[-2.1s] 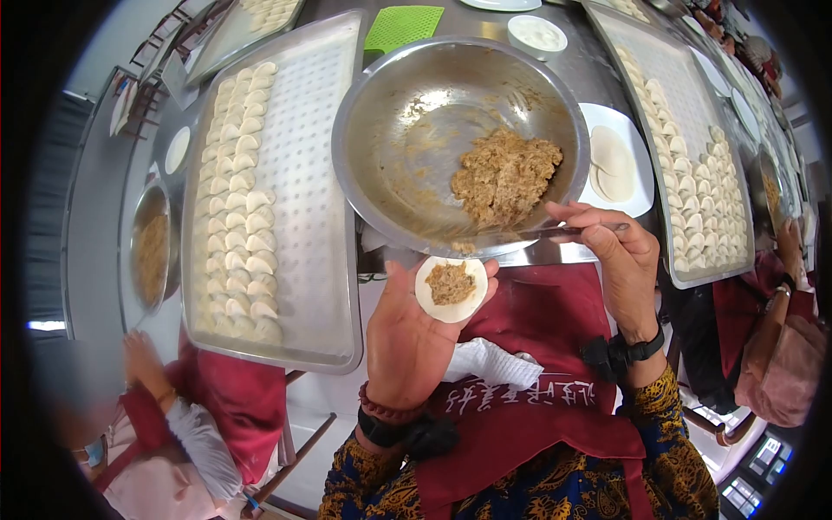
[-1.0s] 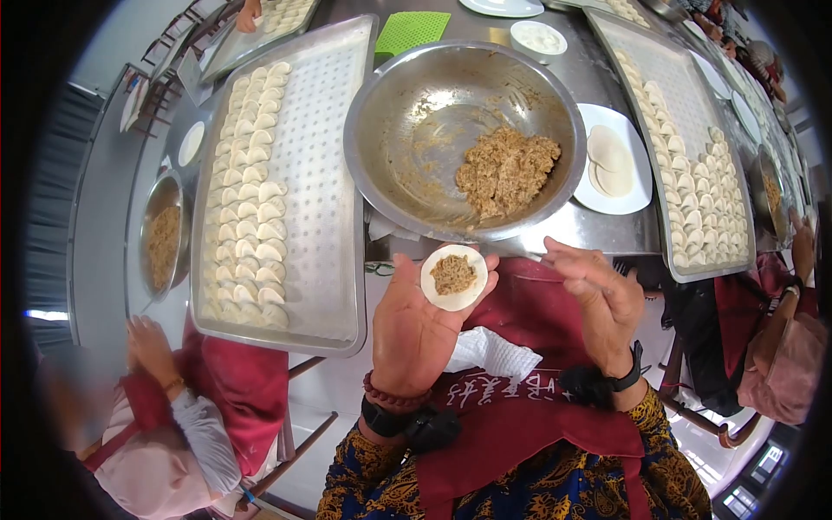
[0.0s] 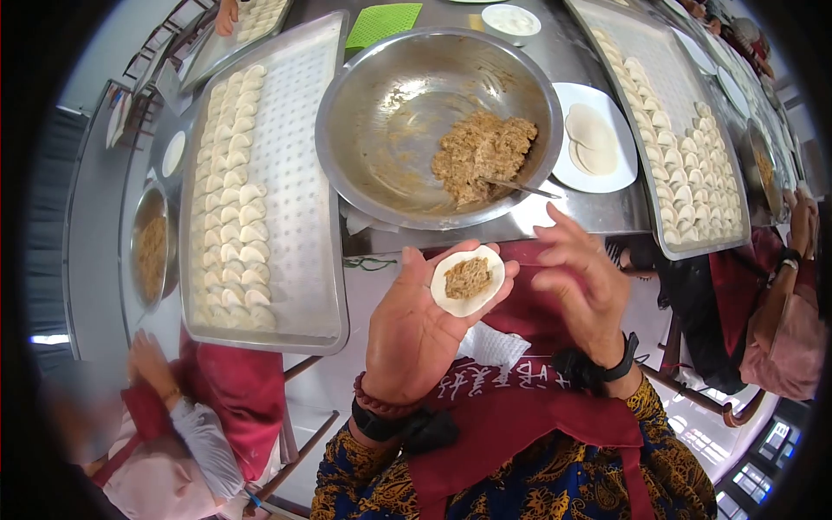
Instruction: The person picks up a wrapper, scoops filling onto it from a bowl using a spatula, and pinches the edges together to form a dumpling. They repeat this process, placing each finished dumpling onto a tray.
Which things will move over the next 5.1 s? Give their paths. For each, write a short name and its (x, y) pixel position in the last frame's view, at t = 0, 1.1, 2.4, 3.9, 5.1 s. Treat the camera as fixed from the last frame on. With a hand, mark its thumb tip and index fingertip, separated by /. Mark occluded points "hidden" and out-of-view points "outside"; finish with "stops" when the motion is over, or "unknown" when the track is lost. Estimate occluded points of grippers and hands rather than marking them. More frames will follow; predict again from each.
dumpling wrapper with filling: (468, 279) (485, 283) (509, 268) (520, 283) (499, 303)
left hand: (403, 248)/(474, 245) (507, 283)/(510, 241) (490, 285)/(503, 238) (518, 287)/(528, 246) (475, 255)/(521, 270)
right hand: (539, 270)/(547, 252) (505, 271)/(502, 260) (534, 264)/(525, 249) (531, 281)/(526, 265) (519, 296)/(517, 288)

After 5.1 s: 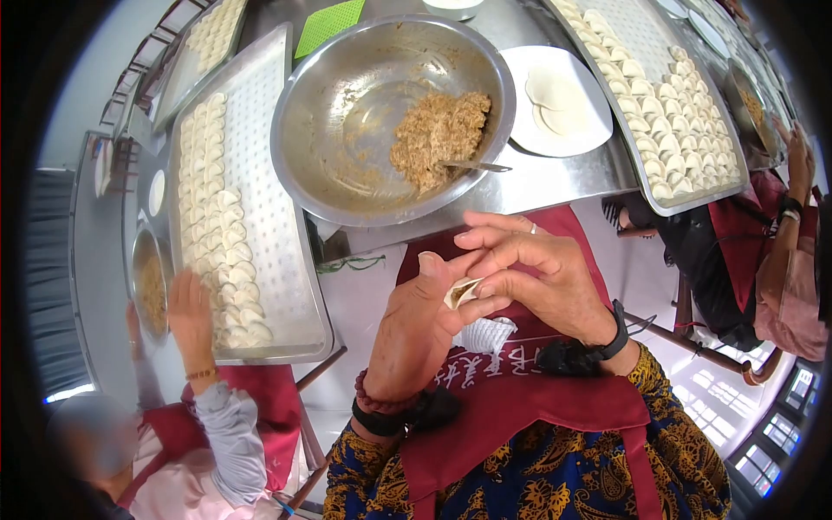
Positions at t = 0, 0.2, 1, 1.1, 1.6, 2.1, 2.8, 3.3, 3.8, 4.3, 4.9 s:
metal spatula: (474, 165) (474, 165) (474, 165) (474, 165) (474, 165) (474, 165) (474, 165) (445, 141) (479, 281) (467, 301) (463, 292)
dumpling wrapper with filling: (463, 292) (465, 282) (456, 282) (457, 284) (469, 277) (472, 265) (426, 258) (389, 262) (393, 258) (401, 261) (403, 258)
left hand: (421, 248)/(486, 253) (403, 243)/(490, 248) (434, 244)/(484, 235) (437, 246)/(485, 237) (423, 240)/(489, 238) (434, 242)/(483, 234) (374, 253)/(432, 226) (390, 268)/(393, 224) (402, 268)/(387, 222) (414, 274)/(395, 224) (413, 269)/(394, 221)
right hand: (485, 281)/(481, 273) (483, 279)/(480, 268) (473, 281)/(472, 269) (473, 283)/(472, 270) (480, 269)/(475, 262) (476, 269)/(467, 245) (508, 182)/(512, 154) (430, 154)/(440, 144) (531, 346)/(534, 281) (480, 362)/(479, 309) (474, 343)/(474, 299)

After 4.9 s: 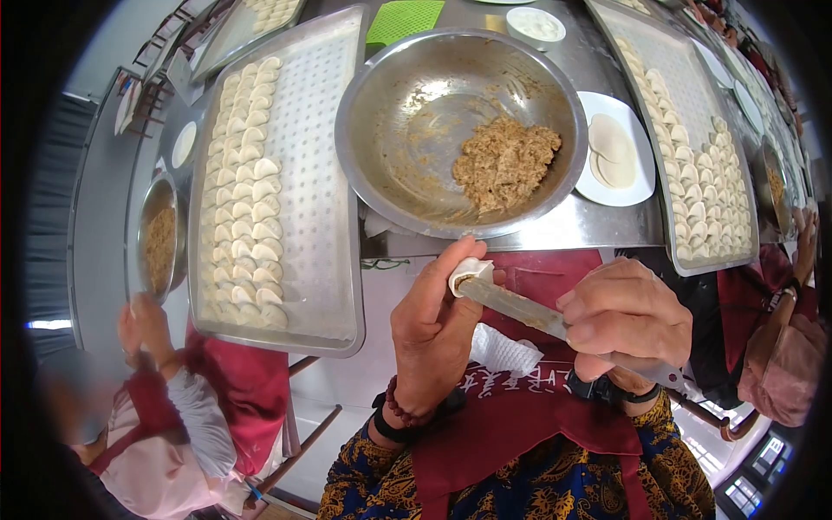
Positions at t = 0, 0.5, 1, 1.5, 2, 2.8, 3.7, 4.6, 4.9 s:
metal spatula: (556, 324) (549, 318) (544, 316) (549, 319) (551, 265) (550, 212) stops
dumpling wrapper with filling: (471, 276) (470, 276) (471, 276) (471, 275) (470, 276) (496, 284) (519, 306) stops
left hand: (478, 287)/(468, 238) (479, 288)/(469, 238) (478, 290)/(471, 240) (479, 289)/(470, 238) (477, 287)/(469, 240) (497, 294)/(496, 251) (478, 267)/(533, 263) (512, 279)/(538, 278) (499, 264)/(533, 265)
right hand: (555, 368)/(574, 332) (548, 362)/(568, 325) (542, 356)/(562, 319) (546, 362)/(567, 324) unknown

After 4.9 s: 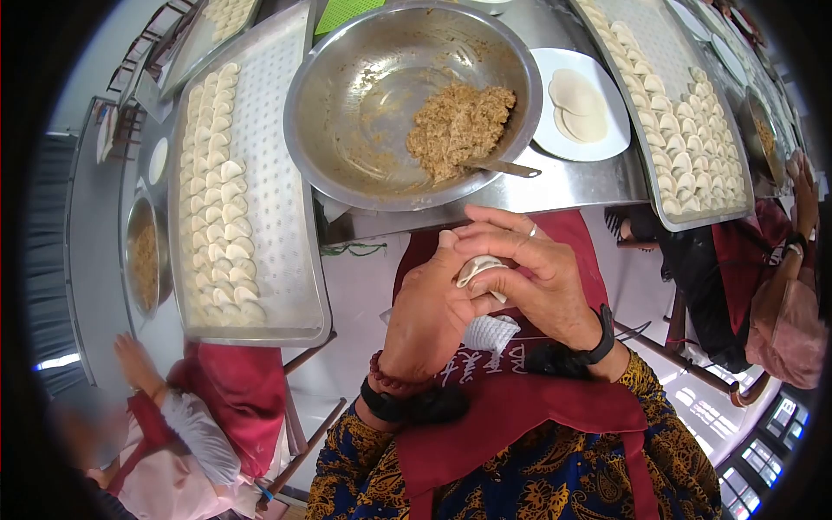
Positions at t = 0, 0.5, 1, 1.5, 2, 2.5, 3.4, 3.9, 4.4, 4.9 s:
left hand: (449, 231)/(492, 230) (446, 236)/(498, 232) (454, 237)/(499, 233) (437, 231)/(494, 227) (425, 230)/(493, 225) (423, 233)/(491, 223) stops

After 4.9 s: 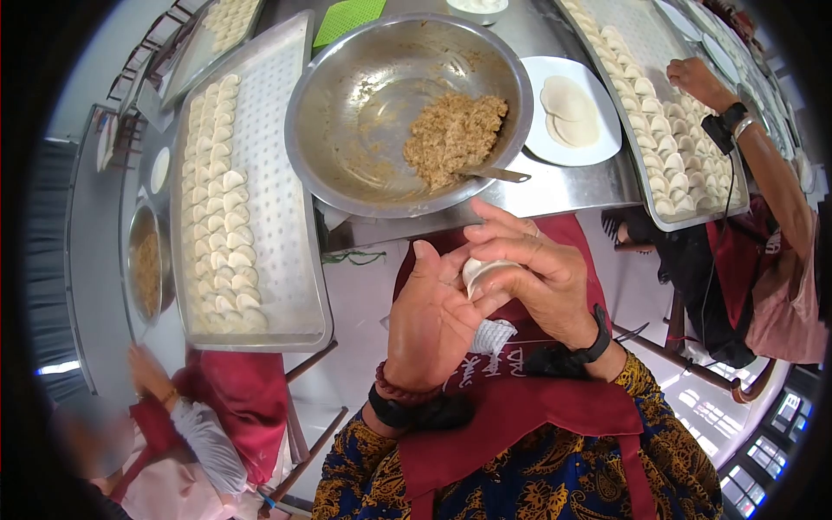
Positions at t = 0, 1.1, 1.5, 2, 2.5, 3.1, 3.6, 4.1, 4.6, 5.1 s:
dumpling wrapper with filling: (481, 274) (485, 283) (482, 286) (483, 295) (491, 312) (512, 304) (526, 299) (526, 273) (609, 201) (599, 0)
left hand: (415, 240)/(490, 235) (432, 244)/(500, 229) (436, 251)/(501, 221) (416, 266)/(480, 249) (425, 276)/(500, 263) (460, 252)/(532, 252) (461, 241)/(537, 255) (468, 219)/(549, 238) (481, 213)/(532, 236) (468, 224)/(495, 239)
right hand: (483, 274)/(478, 262) (495, 291)/(492, 275) (500, 288)/(499, 275) (508, 293)/(525, 277) (499, 326)/(505, 301) (515, 321)/(514, 307) (519, 318)/(518, 303) (538, 277)/(533, 268) (624, 188)/(613, 182) outside

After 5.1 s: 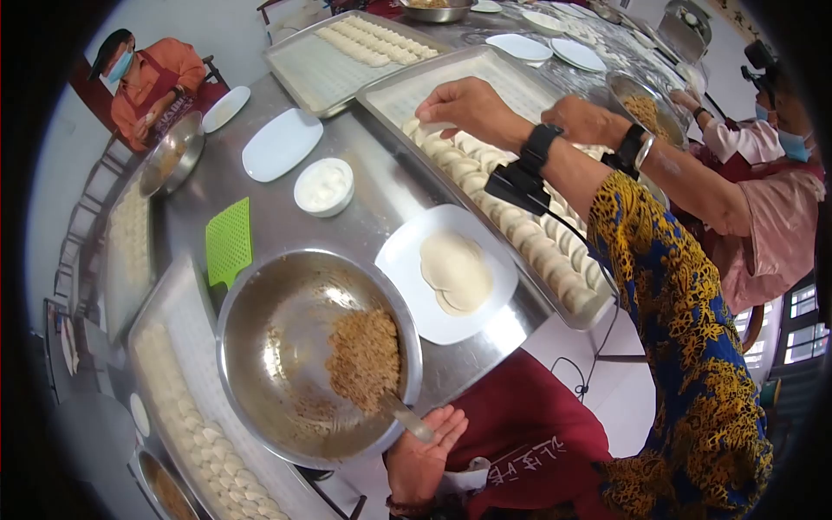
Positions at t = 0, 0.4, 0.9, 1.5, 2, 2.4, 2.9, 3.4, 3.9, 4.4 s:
dumpling wrapper with filling: (433, 129) (407, 105) (404, 116) stops
plain round dumpling wrapper: (450, 263) (450, 263) (450, 263) (450, 263) (450, 263) (450, 263) (460, 274) (433, 444) (409, 466) (397, 479)
left hand: (412, 421)/(441, 412) (413, 424)/(444, 417) (405, 422)/(445, 412) (436, 433)/(447, 416) (416, 450)/(447, 434) (415, 456)/(444, 440) (412, 458)/(439, 441) (430, 463)/(436, 428) (396, 476)/(403, 446) (378, 484)/(389, 460)
right hand: (422, 114)/(423, 117) (398, 94)/(402, 98) (399, 107)/(397, 108) (405, 107)/(399, 105) (443, 240)/(432, 228) (443, 293)/(444, 282) (480, 264)/(469, 263) (447, 422)/(437, 419) (436, 424)/(431, 409) (400, 423)/(398, 409)

